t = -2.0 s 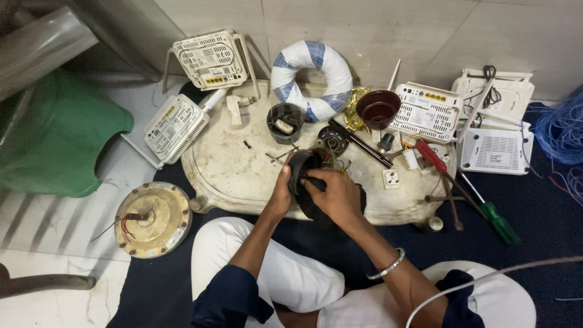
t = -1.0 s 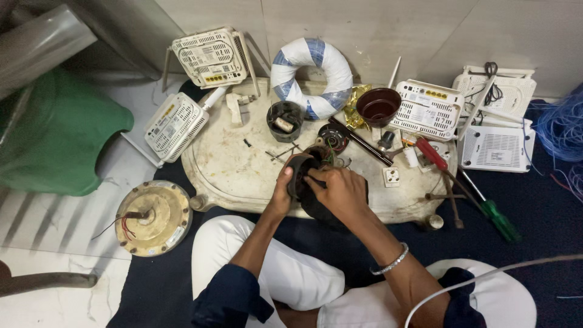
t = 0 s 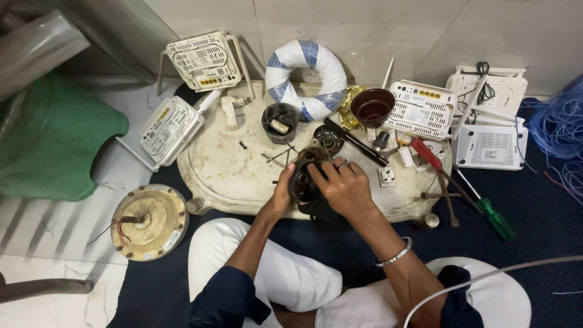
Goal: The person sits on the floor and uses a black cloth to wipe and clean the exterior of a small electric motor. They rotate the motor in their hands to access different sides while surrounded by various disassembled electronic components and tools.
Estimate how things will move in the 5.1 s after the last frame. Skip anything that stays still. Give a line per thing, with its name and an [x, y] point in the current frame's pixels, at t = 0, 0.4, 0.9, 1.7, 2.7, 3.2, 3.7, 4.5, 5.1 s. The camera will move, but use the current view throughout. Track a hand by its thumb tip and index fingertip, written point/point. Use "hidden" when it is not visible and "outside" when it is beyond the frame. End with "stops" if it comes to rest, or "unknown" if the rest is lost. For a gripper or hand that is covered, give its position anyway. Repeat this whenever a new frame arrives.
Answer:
round black motor end cover: [304, 181] [304, 179] [291, 174] [302, 178] [293, 178] [302, 176] [299, 170] stops
left hand: [290, 164]/[315, 172] [288, 165]/[311, 164] [274, 171]/[297, 155] [279, 159]/[310, 154] [274, 167]/[300, 158] [286, 160]/[312, 155] [277, 154]/[311, 154] [272, 153]/[305, 150] [275, 153]/[307, 151]
right hand: [320, 174]/[310, 165] [314, 174]/[312, 162] [294, 188]/[295, 182] [321, 176]/[314, 168] [298, 184]/[300, 182] [315, 176]/[316, 170] [314, 166]/[318, 161] [315, 178]/[311, 169] [317, 169]/[312, 172]

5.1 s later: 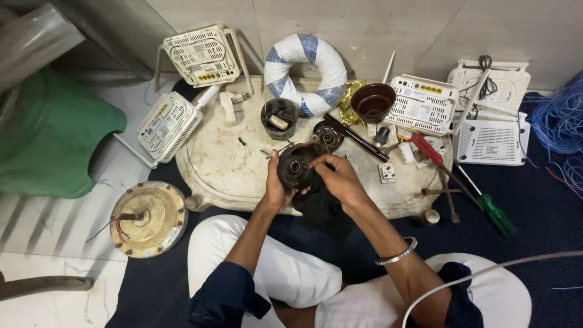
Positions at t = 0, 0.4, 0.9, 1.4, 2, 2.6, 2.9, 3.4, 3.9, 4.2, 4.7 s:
black cloth: [322, 200] [325, 196] [327, 185] [322, 197] [323, 200] [318, 201] [316, 202] [322, 199] [319, 205] stops
left hand: [272, 150]/[305, 148] [269, 148]/[304, 162] [269, 148]/[305, 155] [267, 150]/[307, 158] [290, 156]/[312, 154] [285, 161]/[303, 150] [281, 161]/[297, 146] [311, 174]/[302, 142] [304, 178]/[306, 144] [302, 180]/[310, 143] [304, 179]/[314, 145]
right hand: [315, 166]/[310, 169] [323, 157]/[319, 159] [337, 146]/[341, 146] [316, 168]/[312, 155] [319, 169]/[308, 155] [309, 178]/[308, 162] [302, 180]/[304, 175] [317, 161]/[323, 153] [304, 181]/[295, 155] [301, 186]/[291, 150] [302, 186]/[291, 150]

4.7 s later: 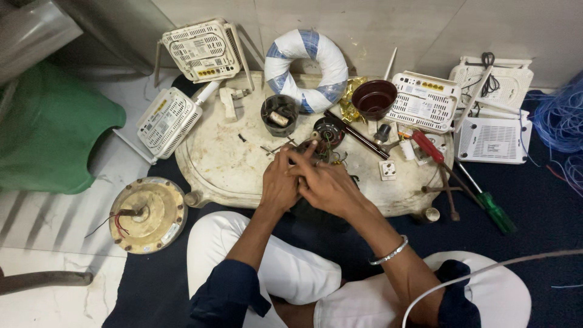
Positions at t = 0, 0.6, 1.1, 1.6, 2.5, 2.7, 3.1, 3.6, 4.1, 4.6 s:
round black motor end cover: [300, 168] [293, 162] [303, 171] [303, 173] [295, 162] [289, 157] [293, 160] [299, 167] [296, 166] [290, 166]
black cloth: [319, 205] [321, 193] [322, 200] [322, 200] [322, 199] [326, 191] [324, 194] [323, 198] stops
left hand: [304, 177]/[314, 143] [271, 150]/[295, 139] [286, 160]/[310, 152] [295, 167]/[309, 153] [284, 160]/[291, 139] [273, 154]/[285, 136] [272, 149]/[302, 142] [283, 153]/[308, 152] [281, 157]/[302, 148] [274, 156]/[294, 142]
right hand: [302, 184]/[291, 148] [314, 160]/[317, 149] [318, 166]/[309, 157] [315, 168]/[314, 164] [310, 176]/[309, 173] [326, 158]/[334, 144] [332, 170]/[316, 152] [321, 165]/[311, 154] [311, 172]/[309, 159] [302, 183]/[306, 175]

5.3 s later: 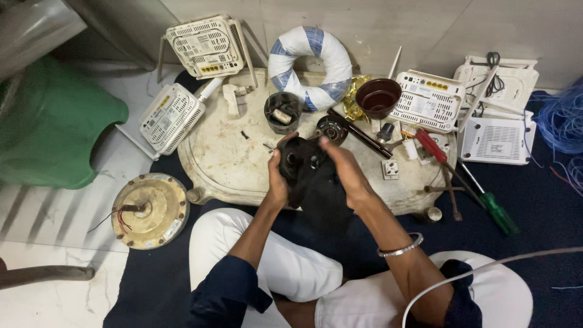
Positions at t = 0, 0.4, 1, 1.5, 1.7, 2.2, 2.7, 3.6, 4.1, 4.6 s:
round black motor end cover: [293, 159] [298, 163] [303, 168] [304, 168] [308, 171] [305, 171] [308, 173] [303, 167] stops
left hand: [275, 149]/[296, 135] [278, 149]/[304, 139] [290, 154]/[314, 148] [287, 152]/[314, 147] [295, 155]/[319, 152] [291, 153]/[317, 151] [294, 155]/[319, 151] [287, 151]/[315, 146] [287, 153]/[315, 150] [287, 153]/[315, 152]
right hand: [326, 142]/[319, 147] [306, 162]/[304, 148] [305, 172]/[303, 161] [307, 177]/[298, 170] [311, 172]/[306, 162] [309, 179]/[299, 174] [314, 170]/[305, 161] [314, 166]/[317, 155] [305, 171]/[303, 162] [301, 178]/[312, 163]

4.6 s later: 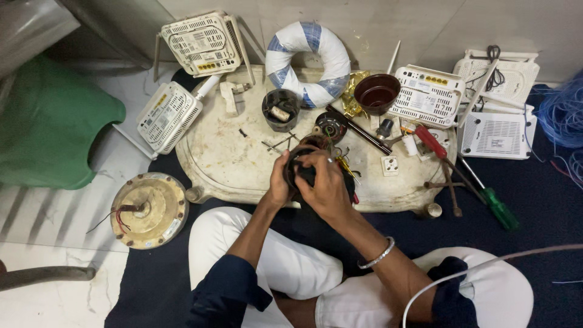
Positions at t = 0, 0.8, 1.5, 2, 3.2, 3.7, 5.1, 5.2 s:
black cloth: [313, 186] [317, 188] [315, 192] [315, 193] [312, 190] [309, 185] [311, 197] [312, 198]
left hand: [284, 151]/[312, 150] [277, 148]/[303, 150] [281, 145]/[308, 151] [283, 149]/[311, 148] [276, 153]/[301, 141] [274, 152]/[301, 143] [273, 148]/[305, 143] [276, 148]/[307, 145]
right hand: [298, 177]/[309, 162] [294, 173]/[299, 162] [304, 176]/[296, 163] [312, 169]/[300, 155] [299, 163]/[309, 147] [301, 179]/[298, 158] [297, 173]/[296, 160] [297, 177]/[292, 163]

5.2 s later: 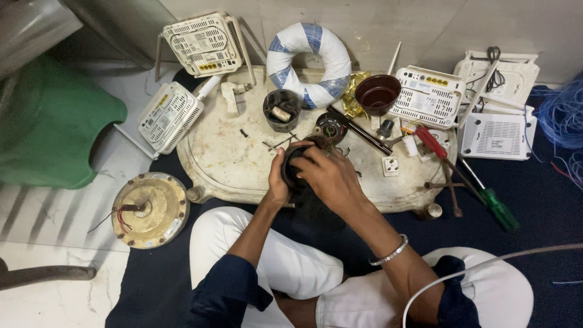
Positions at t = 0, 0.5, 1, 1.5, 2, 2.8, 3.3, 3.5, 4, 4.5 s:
right hand: [299, 177]/[295, 162] [297, 175]/[299, 160] [301, 171]/[307, 163] [298, 174]/[305, 163] [299, 172]/[308, 165] [308, 164]/[306, 152] [301, 168]/[298, 159] [310, 169]/[298, 162] [309, 178]/[295, 175] [314, 173]/[300, 160]

